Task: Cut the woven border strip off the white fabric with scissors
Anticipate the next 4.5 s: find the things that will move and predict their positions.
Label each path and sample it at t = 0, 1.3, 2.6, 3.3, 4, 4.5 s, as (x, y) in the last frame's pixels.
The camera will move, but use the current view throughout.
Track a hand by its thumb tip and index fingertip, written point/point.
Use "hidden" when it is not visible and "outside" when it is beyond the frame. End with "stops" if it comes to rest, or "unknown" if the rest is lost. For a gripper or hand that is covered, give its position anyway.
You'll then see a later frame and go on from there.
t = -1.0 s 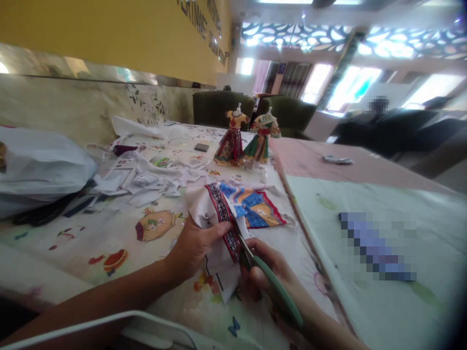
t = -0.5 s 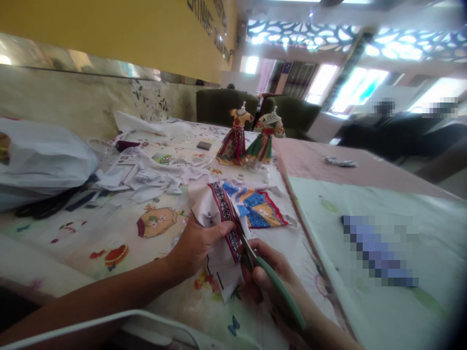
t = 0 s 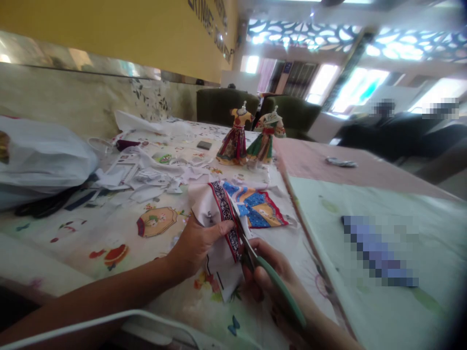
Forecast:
left hand: (238, 221)/(231, 201) (239, 220)/(231, 197) (239, 223)/(235, 210) stops

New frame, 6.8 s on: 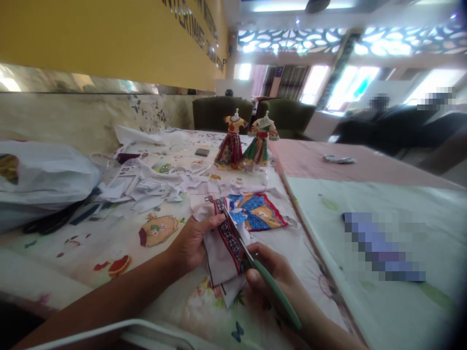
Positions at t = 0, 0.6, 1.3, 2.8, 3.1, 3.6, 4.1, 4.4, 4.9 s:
left hand: (230, 215)/(228, 212) (234, 222)/(232, 211) (235, 221)/(233, 213) (237, 225)/(236, 213) (236, 224)/(237, 211) (236, 225)/(236, 213) (238, 228)/(238, 221) stops
right hand: (244, 271)/(244, 265) (250, 272)/(243, 256) stops

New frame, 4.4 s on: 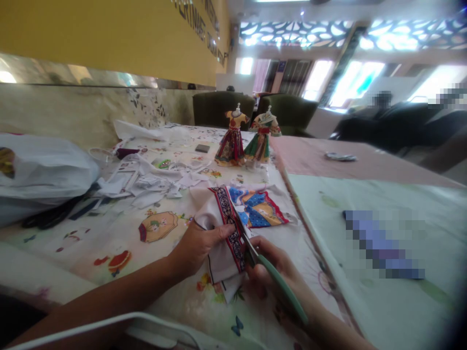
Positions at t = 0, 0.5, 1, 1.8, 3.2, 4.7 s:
left hand: (240, 225)/(238, 216) (239, 225)/(238, 217) (239, 224)/(239, 217) (244, 228)/(241, 226) (242, 229)/(241, 219) (223, 205)/(226, 206)

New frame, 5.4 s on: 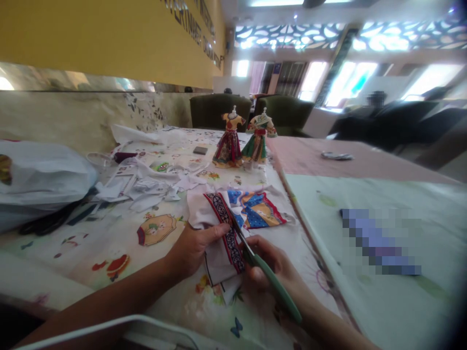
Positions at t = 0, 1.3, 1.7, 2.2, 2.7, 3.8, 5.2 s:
left hand: (234, 224)/(233, 208) (235, 227)/(236, 208) (233, 227)/(235, 208) (234, 227)/(236, 211) (234, 228)/(236, 211) (232, 222)/(232, 207) (235, 226)/(235, 218)

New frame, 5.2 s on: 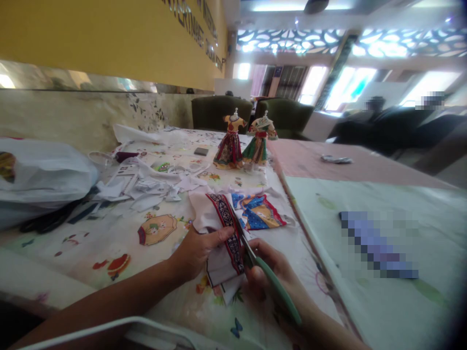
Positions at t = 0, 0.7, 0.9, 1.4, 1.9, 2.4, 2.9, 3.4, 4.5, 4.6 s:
white fabric with red and black patterned border: (220, 240) (221, 240) (221, 240) (221, 239) (221, 241) (221, 241) (221, 241) (220, 235) (220, 228) (219, 227)
left hand: (237, 227)/(236, 219) (238, 228)/(237, 214) (238, 229)/(237, 216) (237, 227)/(237, 213) (239, 230)/(240, 217) (239, 230)/(241, 218) (232, 223)/(235, 218) (214, 199)/(220, 196) (231, 220)/(223, 193) (231, 220)/(223, 193)
right hand: (248, 267)/(243, 257) (250, 269)/(243, 256) (250, 267)/(244, 257) (247, 268)/(244, 259) (250, 269)/(244, 256) (248, 267)/(244, 257) (250, 264)/(246, 258) (248, 257)/(248, 255) (258, 269)/(243, 256) (258, 270)/(243, 258)

